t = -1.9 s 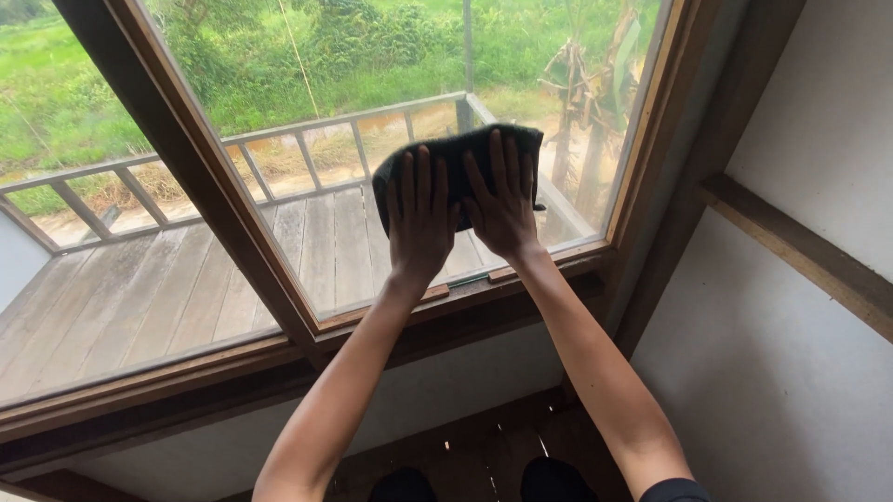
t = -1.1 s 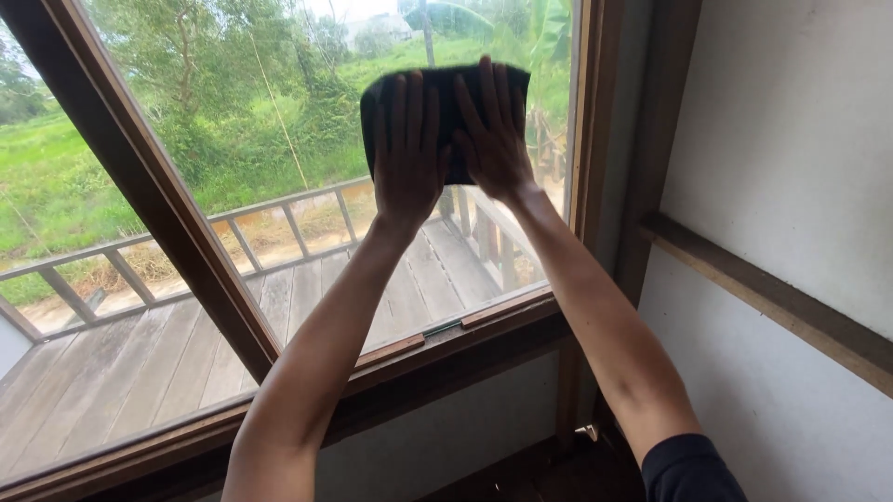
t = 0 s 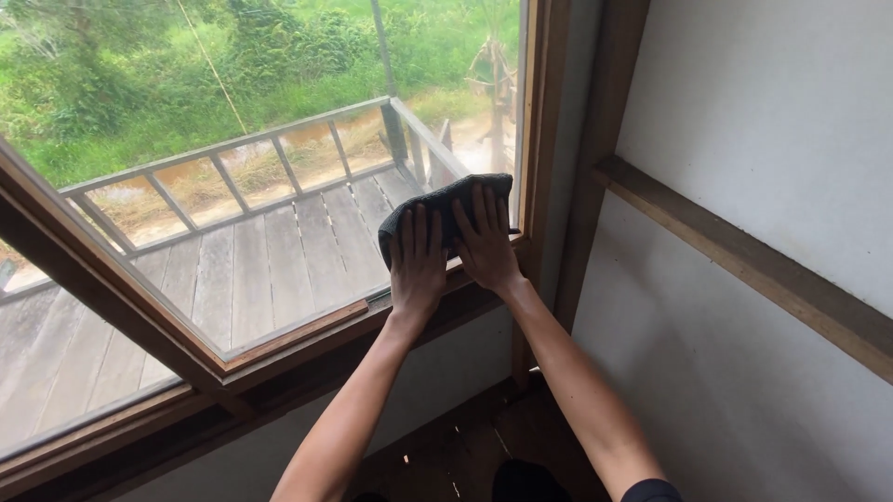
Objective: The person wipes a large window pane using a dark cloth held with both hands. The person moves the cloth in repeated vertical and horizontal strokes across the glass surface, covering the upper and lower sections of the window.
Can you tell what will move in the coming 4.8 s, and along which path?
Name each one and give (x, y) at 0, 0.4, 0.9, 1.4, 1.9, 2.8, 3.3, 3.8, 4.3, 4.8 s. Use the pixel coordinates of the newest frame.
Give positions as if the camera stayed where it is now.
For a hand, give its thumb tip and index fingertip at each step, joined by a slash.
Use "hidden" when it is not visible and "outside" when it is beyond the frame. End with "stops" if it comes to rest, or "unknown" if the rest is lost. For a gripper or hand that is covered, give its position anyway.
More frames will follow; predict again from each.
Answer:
dark cleaning cloth: (446, 219) (457, 117) outside (464, 154) (457, 226) (281, 287) (287, 284) (222, 191) (105, 30) (175, 133)
left hand: (444, 246)/(436, 212) (458, 142)/(452, 96) outside (466, 182)/(457, 141) (442, 255)/(446, 218) (287, 311)/(259, 277) (297, 309)/(259, 280) (236, 214)/(175, 177) (111, 36)/outside (189, 155)/(116, 101)
right hand: (452, 236)/(450, 199) (467, 137)/(470, 84) outside (472, 176)/(474, 126) (461, 244)/(461, 205) (300, 308)/(278, 275) (298, 298)/(281, 263) (234, 200)/(215, 147) (113, 18)/outside (194, 148)/(175, 84)

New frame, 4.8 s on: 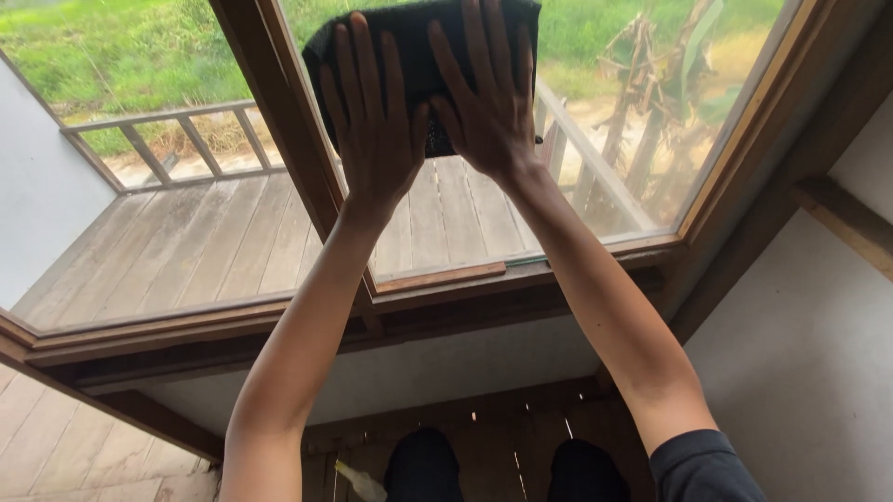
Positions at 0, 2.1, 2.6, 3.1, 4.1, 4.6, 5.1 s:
dark cleaning cloth: (421, 77) hidden hidden (415, 78) (489, 22) outside outside

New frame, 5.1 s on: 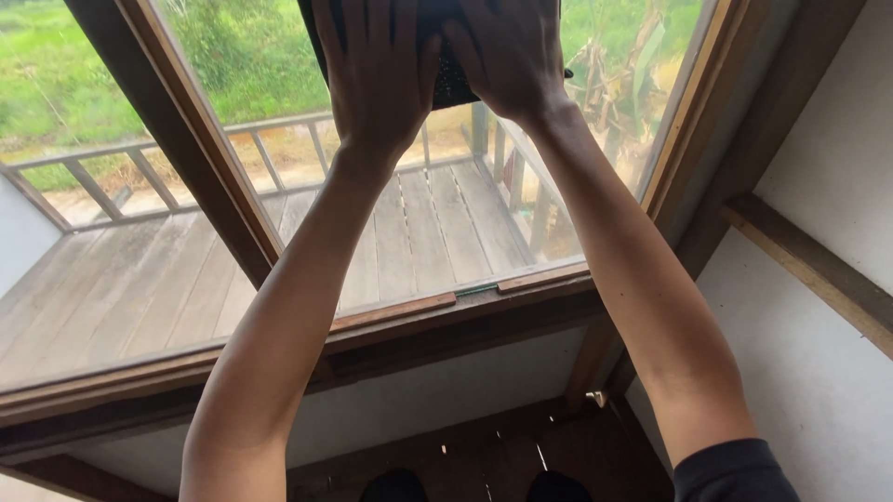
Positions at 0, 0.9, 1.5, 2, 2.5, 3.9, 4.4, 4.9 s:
dark cleaning cloth: (438, 35) (504, 248) (588, 20) outside (611, 109) (392, 207) outside outside
left hand: (437, 27)/outside (505, 269)/(496, 234) (596, 43)/outside outside (606, 107)/(606, 72) (392, 224)/(377, 179) outside outside

